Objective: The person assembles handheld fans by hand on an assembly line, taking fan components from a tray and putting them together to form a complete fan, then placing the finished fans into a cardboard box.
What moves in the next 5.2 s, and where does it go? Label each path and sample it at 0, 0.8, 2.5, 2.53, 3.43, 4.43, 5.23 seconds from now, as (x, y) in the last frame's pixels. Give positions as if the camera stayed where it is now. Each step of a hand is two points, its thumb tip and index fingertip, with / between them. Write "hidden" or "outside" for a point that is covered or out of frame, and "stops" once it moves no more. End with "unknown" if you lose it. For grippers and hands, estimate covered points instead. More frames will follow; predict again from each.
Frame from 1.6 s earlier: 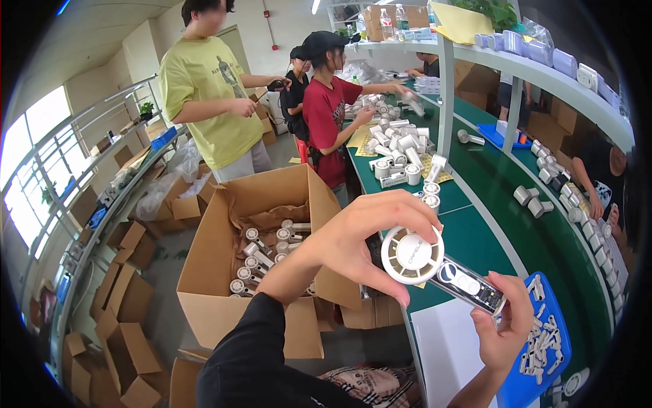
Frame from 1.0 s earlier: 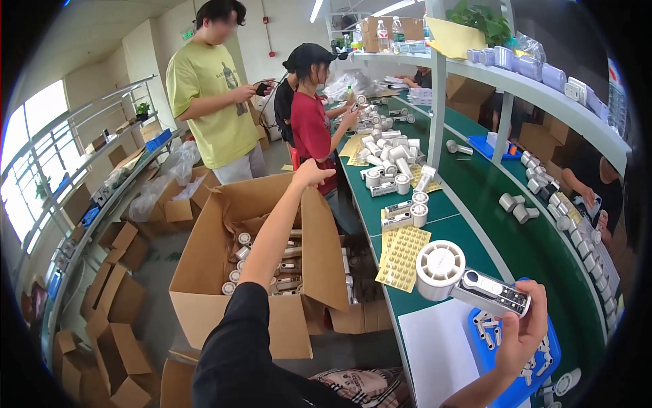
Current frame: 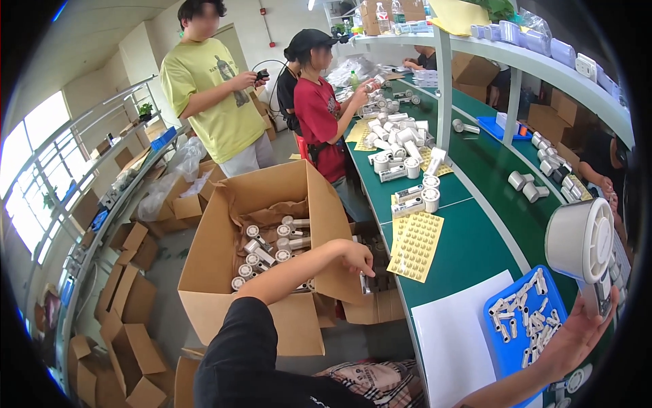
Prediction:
white handheld fan: (588, 257) (578, 254) (576, 256) (578, 257) (536, 294) (498, 301) (495, 308)
left hand: (372, 277)/(365, 271) (371, 278)/(362, 272) (325, 157)/(310, 148) (297, 129)/(280, 115) (364, 260)/(353, 258) (364, 265)/(357, 264) (366, 241)/(362, 226)
right hand: (600, 321)/(613, 292) (602, 319)/(613, 291) (603, 313)/(611, 289) (604, 313)/(612, 290) (565, 312)/(578, 288) (527, 307)/(536, 282) (518, 316)/(531, 289)

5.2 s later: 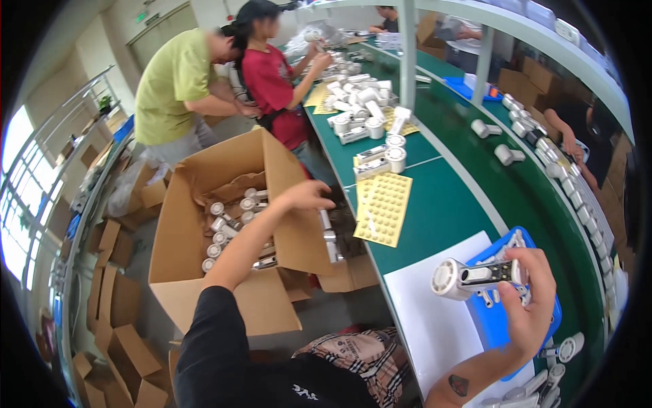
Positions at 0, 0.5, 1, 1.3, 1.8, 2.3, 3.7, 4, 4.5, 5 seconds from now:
white handheld fan: (475, 277) (478, 276) (474, 279) (477, 277) (456, 265) (424, 199) (218, 89) (374, 169) (472, 304) (537, 273)
left hand: (331, 206)/(327, 191) (316, 180)/(310, 164) (319, 195)/(314, 187) (321, 193)/(317, 185) (273, 139)/(256, 125) (289, 146)/(286, 139) (310, 140)/(302, 137) (278, 142)/(269, 141) (304, 132)/(301, 131) (503, 319)/(546, 247)
right hand: (502, 286)/(514, 257) (506, 285)/(516, 256) (503, 285)/(511, 256) (506, 283)/(513, 254) (486, 266)/(489, 244) (459, 183)/(424, 168) (192, 53)/(197, 65) (326, 138)/(323, 138) (459, 242)/(457, 221) (583, 228)/(573, 217)

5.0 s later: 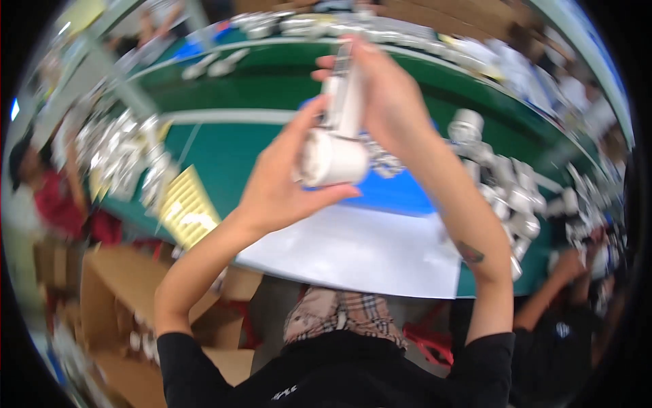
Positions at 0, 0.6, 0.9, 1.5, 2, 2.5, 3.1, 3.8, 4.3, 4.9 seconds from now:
white handheld fan: (338, 128) (341, 53) (365, 68) (376, 71) (376, 71) (376, 71) (376, 71) hidden hidden hidden
white handheld fan: hidden hidden hidden hidden hidden hidden (470, 190) (470, 203) (410, 237) (366, 228)
left hand: (351, 195)/(319, 100) (334, 99)/(306, 43) (277, 117)/(268, 111) (272, 116)/(271, 119) (276, 123)/(274, 124) (274, 125)/(272, 129) (275, 122)/(274, 125) (271, 111)/(270, 112) (366, 243)/(378, 198) (347, 251)/(351, 213)
right hand: (347, 44)/(331, 48) (338, 81)/(329, 51) (353, 82)/(357, 64) (363, 23)/(362, 6) (512, 199)/(511, 187) (507, 172)/(502, 168) (497, 215)/(494, 181) (470, 205)/(493, 190) (440, 263)/(455, 242) (414, 165)/(406, 156)

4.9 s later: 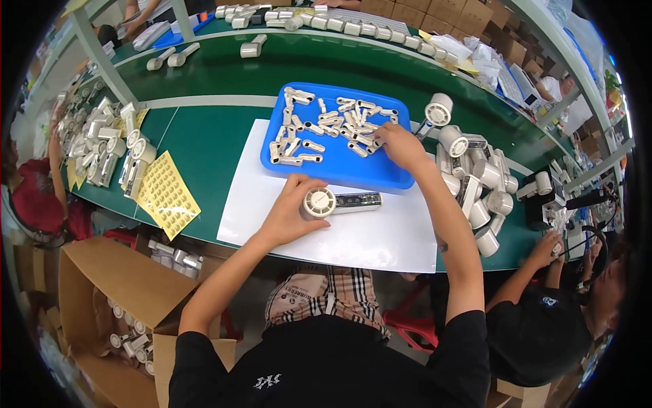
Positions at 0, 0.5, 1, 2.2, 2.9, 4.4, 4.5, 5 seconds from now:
white handheld fan: (340, 202) (342, 204) (348, 210) (350, 210) (354, 231) (342, 49) (351, 51) (358, 48)
small white fan button panel: (375, 145) (375, 182) (364, 207) (354, 208) hidden hidden hidden hidden
left hand: (323, 225)/(325, 186) (325, 225)/(325, 191) (328, 231)/(333, 198) (342, 220)/(349, 201) (347, 239)/(352, 217) (234, 101)/(241, 114) stops
right hand: (385, 144)/(377, 135) (381, 189)/(375, 172) (371, 212)/(365, 201) (366, 215)/(360, 205) (359, 243)/(357, 213) (364, 78)/(356, 56) (371, 74)/(364, 57) (399, 88)/(411, 75)

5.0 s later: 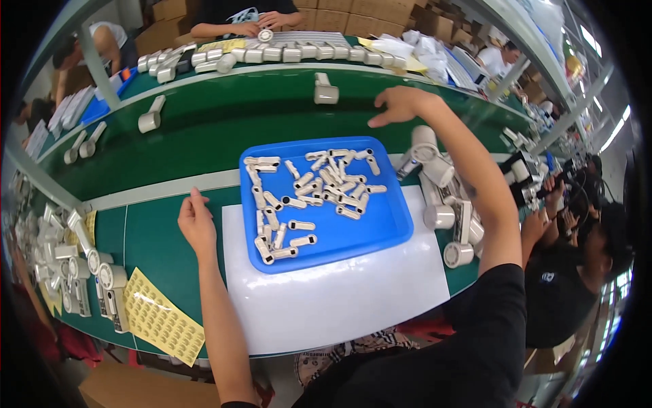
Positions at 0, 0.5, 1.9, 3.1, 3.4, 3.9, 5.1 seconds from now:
white handheld fan: (440, 171) (434, 171) (380, 276) (363, 284) (363, 283) (364, 283) (366, 278)
white fan with blue-lit handle: (419, 149) (419, 149) (419, 149) (413, 160) (411, 161) (411, 161) (425, 162)
left hand: (194, 189)/(207, 202) (181, 188)/(193, 195) (379, 298)/(369, 262) (360, 301)/(351, 272) stops
right hand: (373, 126)/(378, 103) (431, 188)/(433, 158) (425, 183)/(439, 153) (393, 160)/(397, 138) (388, 157)/(395, 132) (386, 150)/(396, 132) (398, 265)/(389, 255)

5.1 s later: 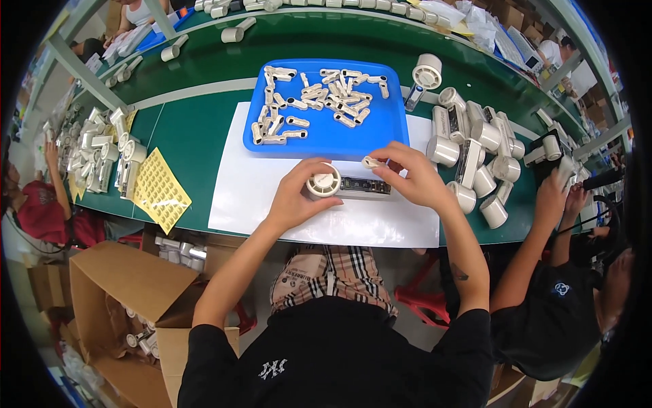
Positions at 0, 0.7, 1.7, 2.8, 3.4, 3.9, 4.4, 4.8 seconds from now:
white handheld fan: (345, 184) (343, 183) (343, 182) (335, 210) (339, 198) (296, 137) (332, 28) (361, 33)
small white fan button panel: (374, 163) (359, 182) (355, 181) hidden hidden (288, 125) hidden hidden
left hand: (338, 204)/(331, 169) (339, 203)/(327, 171) (340, 197)/(336, 164) (330, 224)/(322, 203) (337, 211)/(326, 188) (312, 142)/(298, 127) (226, 97)/(228, 111) (225, 103)/(226, 118)
right hand: (377, 172)/(371, 161) (365, 181)/(359, 170) (364, 188)/(356, 175) (344, 223)/(338, 191) (340, 218)/(338, 188) (324, 206)/(319, 150) (343, 48)/(334, 24) (369, 41)/(363, 24)

